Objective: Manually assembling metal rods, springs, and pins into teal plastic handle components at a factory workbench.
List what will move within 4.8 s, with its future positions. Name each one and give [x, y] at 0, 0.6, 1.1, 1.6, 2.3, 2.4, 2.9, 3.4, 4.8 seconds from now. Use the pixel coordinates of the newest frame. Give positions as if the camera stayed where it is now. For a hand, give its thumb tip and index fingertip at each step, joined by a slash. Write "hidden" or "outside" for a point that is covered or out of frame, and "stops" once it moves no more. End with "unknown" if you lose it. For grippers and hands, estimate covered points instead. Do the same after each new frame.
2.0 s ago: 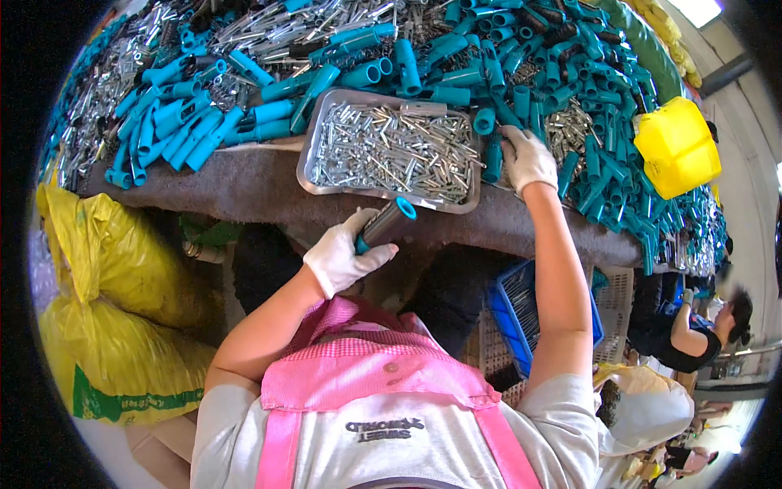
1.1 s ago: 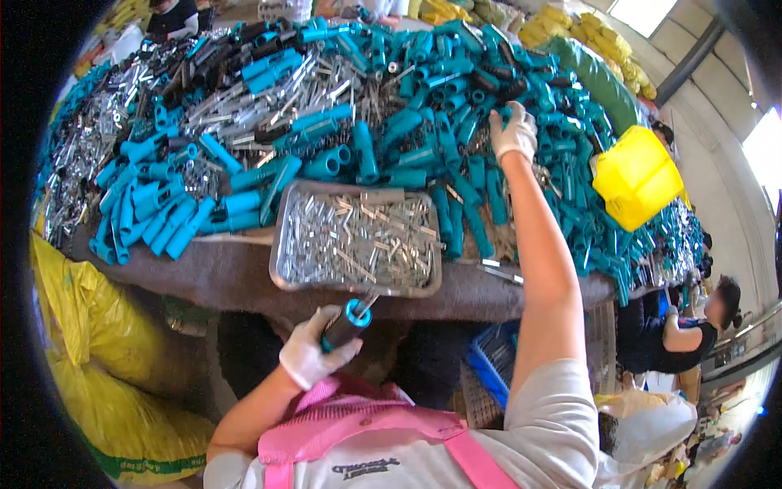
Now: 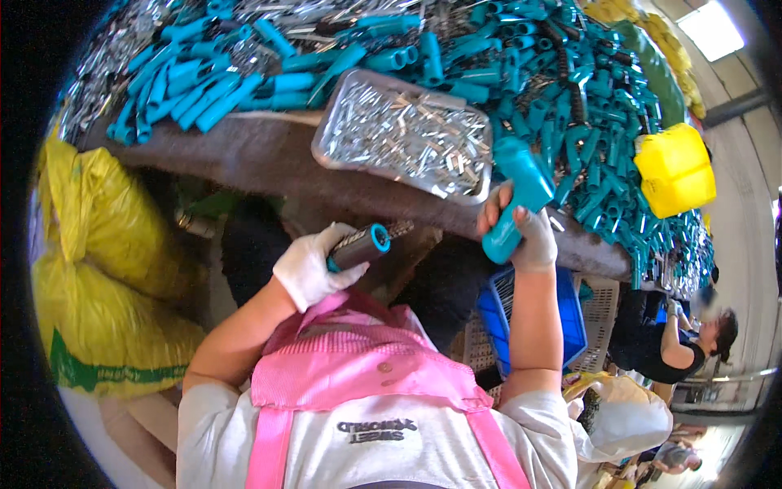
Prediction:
black and teal grip tube with metal barrel: [358, 248] [346, 338] [348, 315] [319, 268] [350, 301] [320, 266] [315, 249] [304, 191] [342, 265]
teal pistol-grip handle with black back: [522, 196] [407, 330] [413, 319] [394, 254] [435, 289] [407, 251] [408, 281] [366, 272] [255, 276]
left hand: [362, 270]/[353, 239] [340, 361]/[356, 339] [336, 331]/[339, 302] [327, 285]/[318, 254] [345, 318]/[343, 285] [331, 286]/[326, 259] [313, 242]/[324, 236] [297, 129]/[304, 130] [364, 272]/[377, 252]
right hand: [522, 214]/[499, 195] [421, 335]/[403, 319] [403, 339]/[396, 334] [434, 314]/[400, 255] [470, 199]/[448, 185] [470, 274]/[426, 241] [405, 270]/[380, 269] [374, 299]/[339, 249] [438, 249]/[420, 228]

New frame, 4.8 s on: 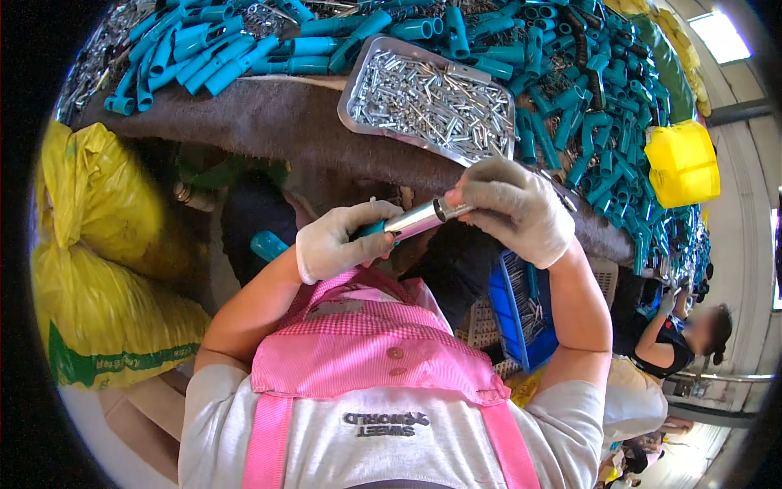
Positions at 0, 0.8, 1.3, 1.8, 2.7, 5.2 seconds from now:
black and teal grip tube with metal barrel: [367, 235] [341, 237] [341, 242] [336, 247] [337, 258] [355, 247]
teal pistol-grip handle with black back: [271, 247] [225, 243] [223, 242] [219, 246] [221, 250] hidden
threaded metal nozzle tip: [455, 209] [441, 230] [433, 239] [418, 243] [422, 254] hidden
left hand: [390, 242]/[403, 223] [372, 249]/[379, 221] [370, 257]/[375, 230] [364, 262]/[369, 235] [364, 269]/[364, 243] [367, 226]/[361, 229]
right hand: [471, 221]/[457, 198] [444, 240]/[440, 210] [434, 248]/[426, 223] [427, 246]/[421, 221] [423, 259]/[416, 253] [357, 267]/[366, 245]

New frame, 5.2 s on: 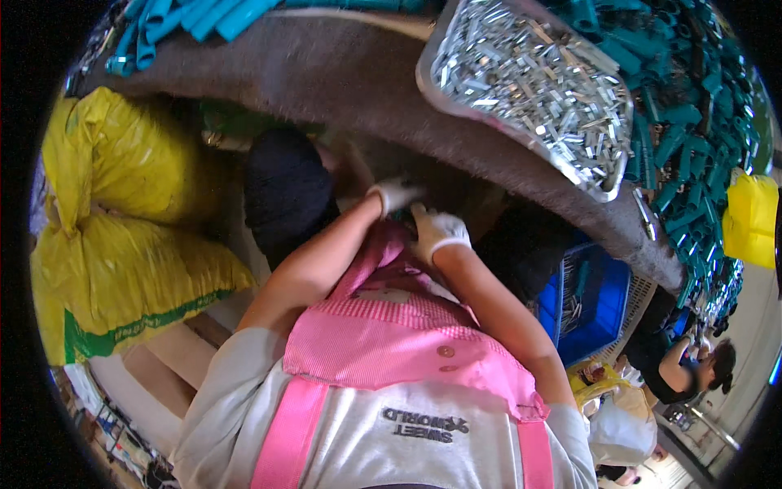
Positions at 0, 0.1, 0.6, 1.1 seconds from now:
black and teal grip tube with metal barrel: [406, 214] [416, 229] [410, 231] [448, 257]
left hand: [422, 191]/[415, 190] [435, 207]/[427, 201] [423, 198]/[410, 201] [466, 278]/[480, 219]
right hand: [406, 241]/[419, 214] [410, 247]/[424, 231] [416, 239]/[419, 240] [509, 288]/[521, 250]

